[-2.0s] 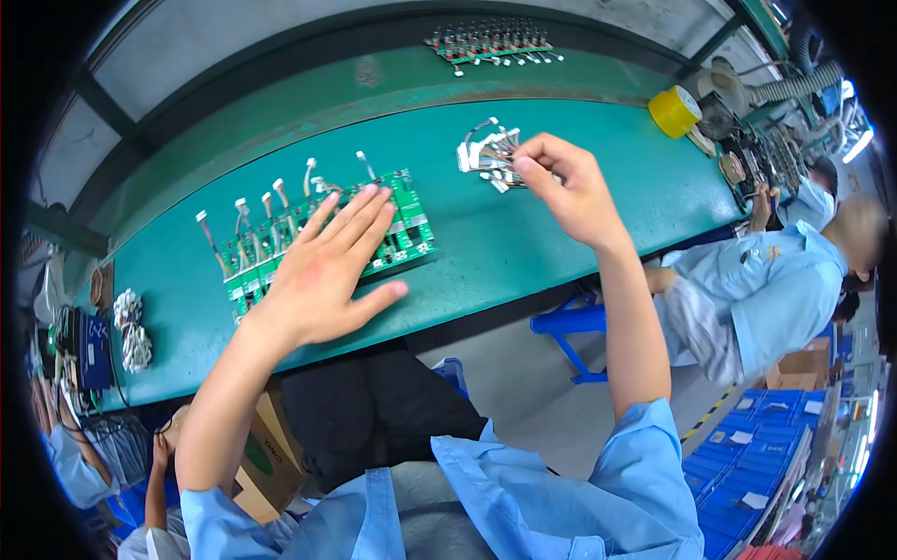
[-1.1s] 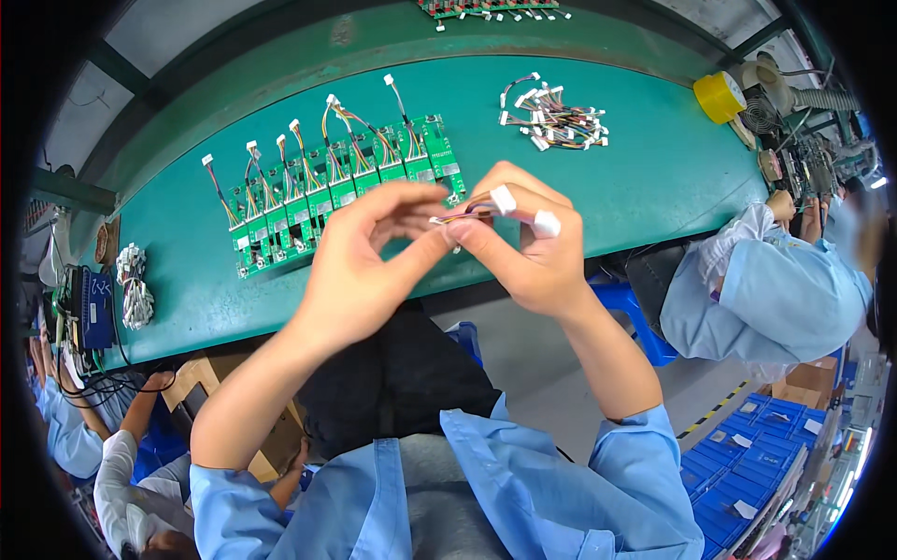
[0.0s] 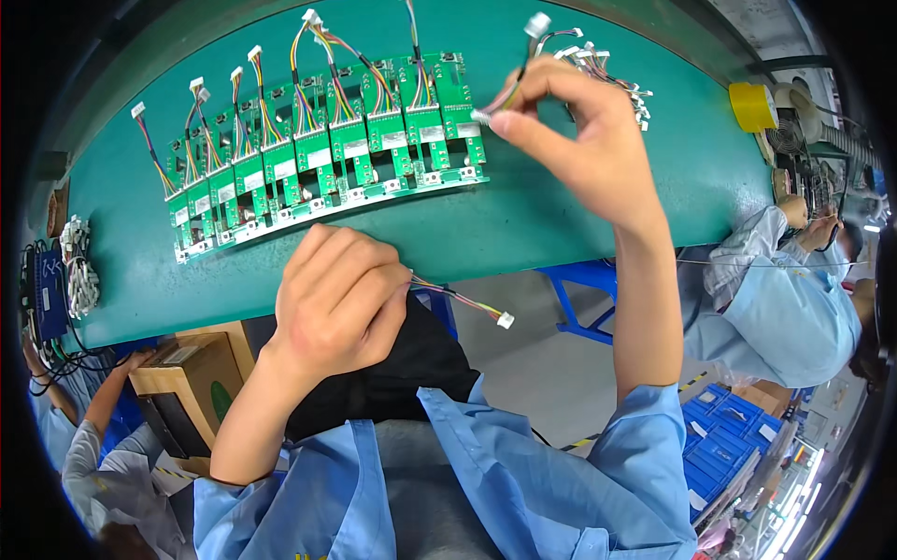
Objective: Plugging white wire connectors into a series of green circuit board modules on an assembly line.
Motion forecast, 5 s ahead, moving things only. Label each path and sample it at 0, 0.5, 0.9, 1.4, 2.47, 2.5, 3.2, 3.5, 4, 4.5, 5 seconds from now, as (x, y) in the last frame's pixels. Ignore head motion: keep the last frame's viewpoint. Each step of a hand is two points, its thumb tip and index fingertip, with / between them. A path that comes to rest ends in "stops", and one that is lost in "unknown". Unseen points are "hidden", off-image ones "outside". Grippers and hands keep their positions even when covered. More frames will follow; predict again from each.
green circuit board panel: (325, 154) (325, 154) (325, 154) (325, 154) (294, 157) (299, 155) (298, 157) (303, 156) (350, 122) (682, 62) (701, 100)
multicolored cable with white plugs: (516, 77) (479, 53) (484, 80) (456, 67) (436, 45) (448, 45) (422, 40) (432, 36) (484, 17) (735, 64) hidden
multicolored cable with white plugs: (457, 297) (451, 307) (454, 307) (456, 303) (218, 206) (216, 209) (248, 228) (194, 213) (123, 138) outside outside
left hand: (392, 279)/(398, 277) (392, 284)/(397, 285) (396, 283)/(402, 285) (398, 286)/(403, 289) (202, 252)/(200, 246) (199, 254)/(196, 248) (208, 248)/(207, 228) (190, 255)/(186, 248) (108, 190)/(125, 179) outside outside
right hand: (500, 125)/(506, 123) (477, 100)/(481, 98) (470, 108)/(474, 108) (480, 111)/(485, 103) (389, 172)/(397, 109) (388, 172)/(396, 108) (283, 208)/(260, 150) (454, 148)/(469, 89) (507, 84)/(488, 81) (726, 95)/(721, 100) (694, 85)/(709, 78)

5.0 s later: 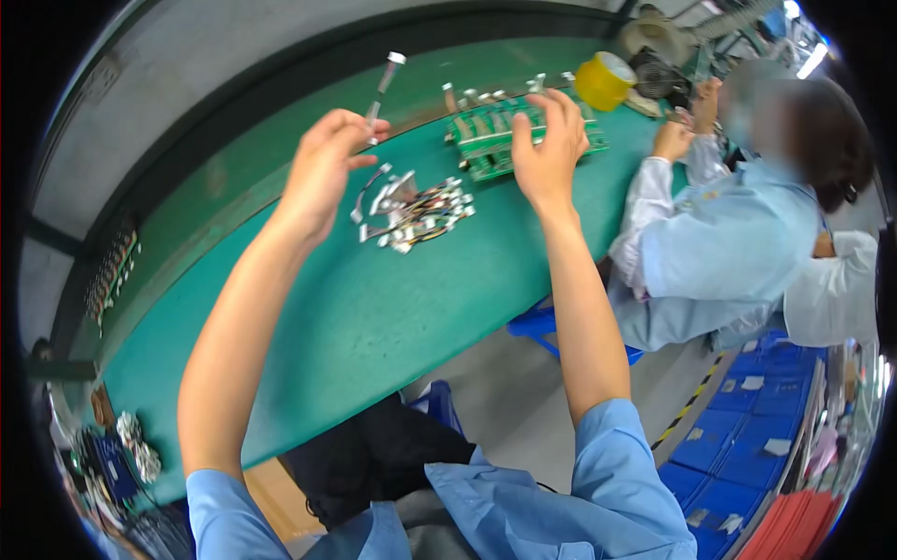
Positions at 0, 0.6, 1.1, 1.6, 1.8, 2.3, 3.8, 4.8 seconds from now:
green circuit board panel: (521, 136) (488, 137) (488, 137) (488, 137) (488, 137) (488, 137) hidden hidden
multicolored cable with white plugs: (381, 92) (266, 189) (282, 196) (254, 187) (245, 189) (249, 194) (251, 210) (258, 183)
yellow-green cable with white plugs: hidden hidden hidden (374, 190) (381, 185) (308, 144) (261, 241) hidden
left hand: (359, 131)/(369, 136) (264, 229)/(266, 219) (276, 224)/(282, 213) (259, 216)/(265, 199) (255, 217)/(264, 201) (261, 214)/(271, 204) (245, 223)/(269, 209) (271, 203)/(284, 189)
right hand: (511, 124)/(524, 104) (406, 190)/(404, 188) (290, 203)/(287, 205) (375, 186)/(369, 178) (387, 193)/(382, 183) (318, 178)/(310, 165) (292, 235)/(274, 234) (298, 210)/(289, 202)

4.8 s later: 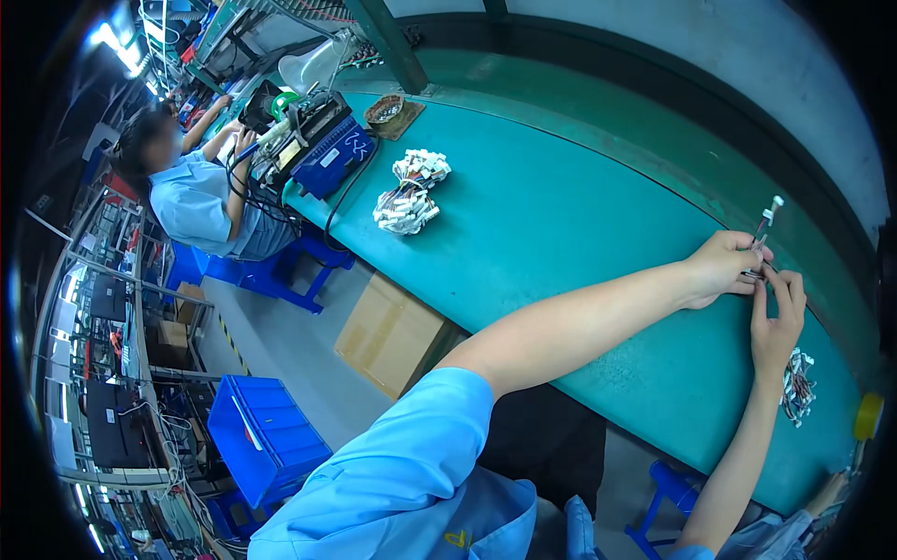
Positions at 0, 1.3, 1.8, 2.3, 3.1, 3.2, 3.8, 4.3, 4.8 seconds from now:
multicolored cable with white plugs: (762, 231) (767, 254) (751, 255) (771, 278) (772, 274) (771, 268) (727, 213) (723, 209) (716, 206)
yellow-green cable with white plugs: hidden hidden (772, 260) hidden hidden hidden (745, 216) (734, 216) (725, 210)
left hand: (758, 258)/(766, 260) (751, 285)/(760, 278) (752, 275)/(762, 270) (755, 287)/(759, 294) (751, 294)/(754, 302) (746, 288)/(750, 296) (737, 242)/(746, 238) (721, 233)/(732, 235) (731, 231)/(718, 243)
right hand: (759, 286)/(764, 275) (753, 282)/(758, 268) (755, 286)/(759, 277) (772, 281)/(767, 278) (773, 275)/(761, 265) (765, 275)/(755, 263) (774, 287)/(776, 277) (784, 333)/(785, 326) (794, 352)/(790, 346)

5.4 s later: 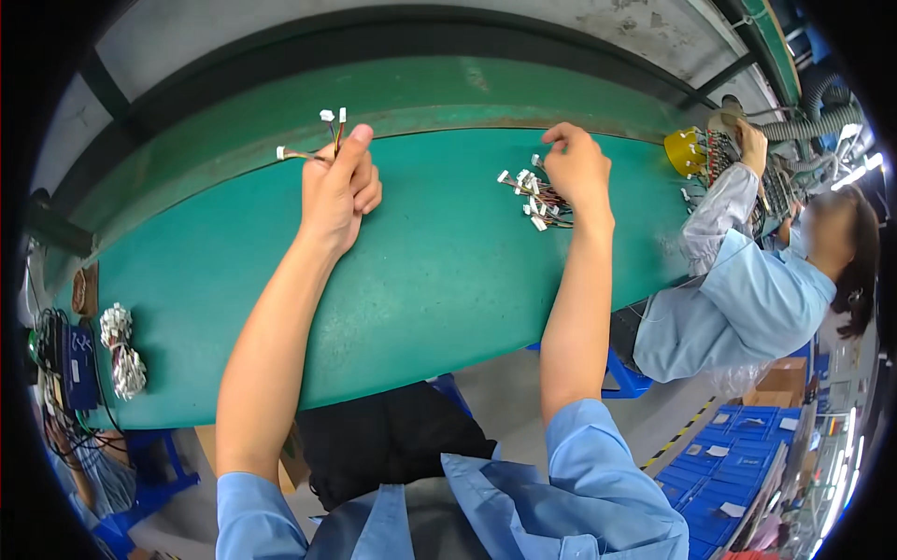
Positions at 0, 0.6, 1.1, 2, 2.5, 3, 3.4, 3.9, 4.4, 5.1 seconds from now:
multicolored cable with white plugs: (334, 140) (357, 127) (393, 131) (368, 152) (375, 160) (354, 165) (358, 182) (349, 169) (306, 171) (317, 151)
yellow-green cable with white plugs: (341, 132) (366, 119) (375, 122) (390, 125) (395, 128) (351, 121) (363, 125) (380, 122) (429, 125) (467, 116)
short dark cable with white plugs: (540, 168) (538, 145) (435, 119) (406, 146) (415, 140) (423, 134) (415, 141) (426, 133) stops
yellow-green cable with white plugs: (304, 155) (321, 143) hidden hidden hidden (370, 165) (429, 170) stops
left hand: (358, 127)/(347, 169) (352, 128)/(360, 168) (402, 139)/(420, 143) (409, 147)/(420, 144) (400, 152)/(418, 154) (359, 138)/(377, 150) (369, 137)/(384, 142) (375, 133)/(411, 123) (331, 128)/(359, 121) (353, 139)/(363, 141)
right hand: (557, 164)/(547, 150) (547, 124)/(537, 104) (468, 127)/(462, 108) (404, 160)/(401, 149) (420, 164)/(419, 166) (446, 138)/(439, 149) (448, 132)/(429, 135) (401, 174)/(395, 166) (422, 161)/(420, 158) (458, 148)/(457, 144)

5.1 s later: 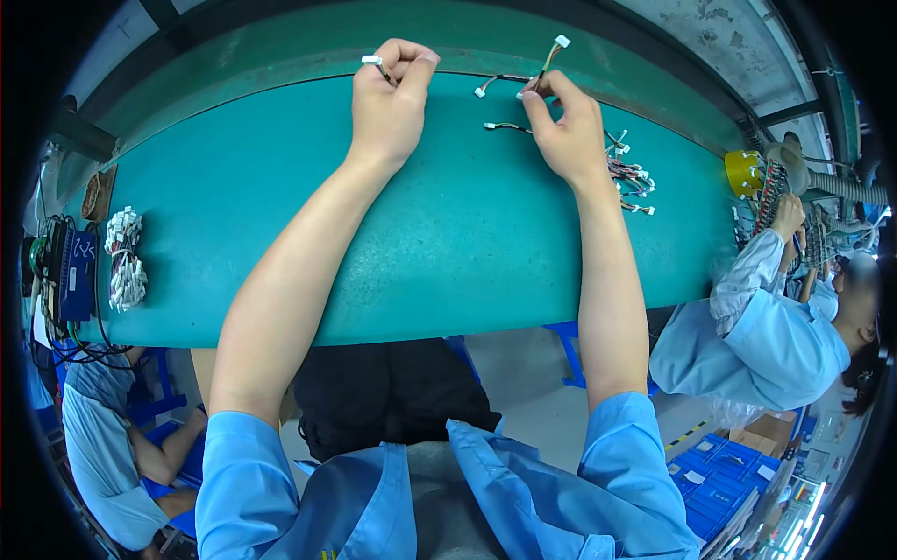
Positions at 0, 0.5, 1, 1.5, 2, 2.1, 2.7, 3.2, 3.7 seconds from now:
multicolored cable with white plugs: (381, 70) (482, 140) (445, 123) (386, 83) (385, 51) (378, 51) (402, 58) (421, 69) (433, 74)
yellow-green cable with white plugs: (545, 67) (615, 63) (577, 58) (582, 67) (562, 53) (524, 27) hidden hidden hidden
left hand: (423, 64)/(433, 68) (471, 133)/(465, 122) (454, 123)/(448, 122) (419, 86)/(431, 75) (414, 83)/(420, 68) (412, 81)/(419, 66) (421, 79)/(435, 81) (430, 92)/(445, 92) (436, 98)/(450, 96)
right hand: (530, 97)/(530, 94) (590, 74)/(579, 74) (555, 78)/(550, 78) (551, 78)/(545, 82) (533, 78)/(524, 86) (541, 56)/(528, 71) outside/(480, 91) (612, 126)/(642, 216) unknown

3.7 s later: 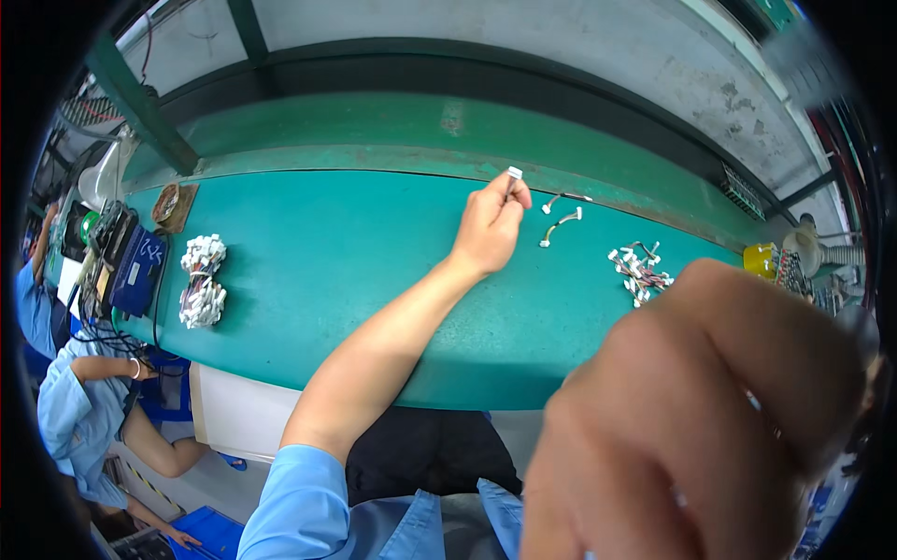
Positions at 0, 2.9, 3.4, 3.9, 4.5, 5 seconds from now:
multicolored cable with white plugs: (510, 186) (533, 193) (539, 203) stops
left hand: (510, 208)/(522, 208) (531, 212)/(539, 212) (523, 223)/(532, 224) stops

